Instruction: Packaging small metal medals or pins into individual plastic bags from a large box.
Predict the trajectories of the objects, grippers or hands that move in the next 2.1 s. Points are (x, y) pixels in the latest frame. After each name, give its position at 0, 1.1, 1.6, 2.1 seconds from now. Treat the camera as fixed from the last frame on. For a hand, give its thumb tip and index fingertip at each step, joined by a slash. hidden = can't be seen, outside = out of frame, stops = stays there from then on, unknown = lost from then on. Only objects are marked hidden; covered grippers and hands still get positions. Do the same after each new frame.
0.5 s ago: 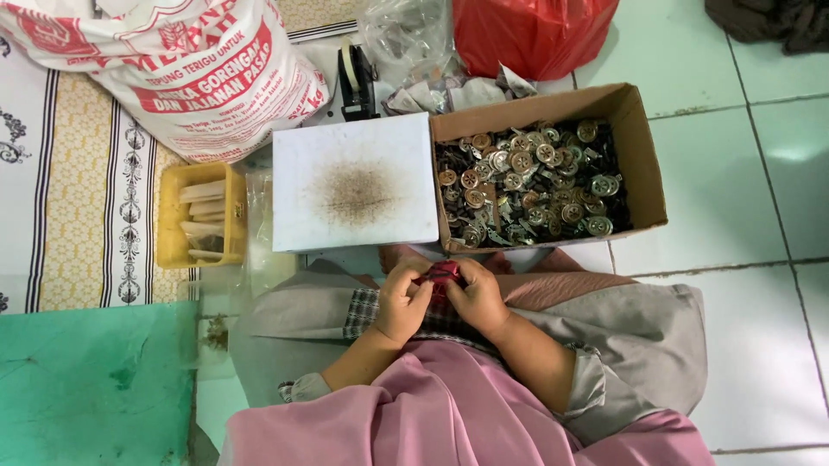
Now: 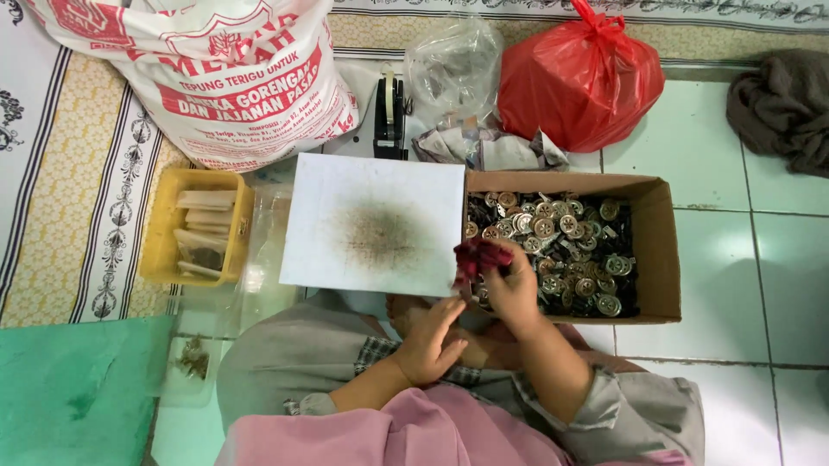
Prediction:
dark red cloth: (479, 258) (484, 135) stops
left hand: (464, 339)/(464, 299) (457, 331)/(466, 311) (503, 310)/(511, 302) (514, 282)/(512, 273)
right hand: (484, 263)/(487, 241) (503, 319)/(502, 308) (507, 303)/(501, 299) (579, 256)/(570, 248)

